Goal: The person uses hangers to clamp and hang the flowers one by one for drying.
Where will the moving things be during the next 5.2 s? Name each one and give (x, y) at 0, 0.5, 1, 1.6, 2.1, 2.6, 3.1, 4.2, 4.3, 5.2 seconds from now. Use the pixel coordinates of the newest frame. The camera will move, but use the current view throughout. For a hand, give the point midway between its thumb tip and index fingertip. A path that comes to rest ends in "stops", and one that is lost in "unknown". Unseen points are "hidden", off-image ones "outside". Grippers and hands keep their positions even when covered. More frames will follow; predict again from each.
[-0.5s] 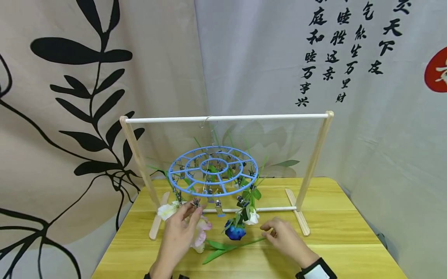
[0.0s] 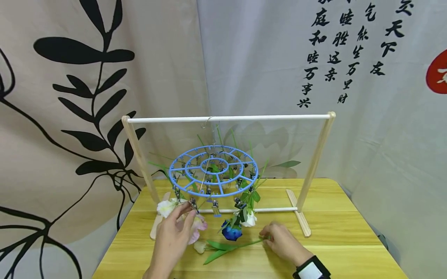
white tulip with green stem: (233, 247) (233, 250) (233, 249) (232, 248) (231, 248) (235, 244) (238, 240) (239, 235) (239, 234) (239, 217)
left hand: (192, 206) (187, 215) (226, 239) (237, 249) (234, 250) (235, 248) (240, 246) (216, 212) (217, 210) (226, 203)
right hand: (259, 240) (261, 247) (263, 245) (262, 246) (261, 242) (261, 235) (262, 221) (252, 219) (251, 217) (249, 206)

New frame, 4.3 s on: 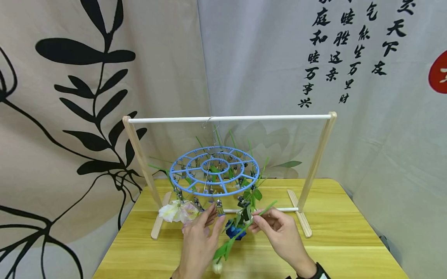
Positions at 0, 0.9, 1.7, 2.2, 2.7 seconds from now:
white tulip with green stem: (239, 234) (239, 217) (239, 213) stops
left hand: (217, 210) (226, 203) stops
right hand: (252, 217) (249, 206) (248, 203) stops

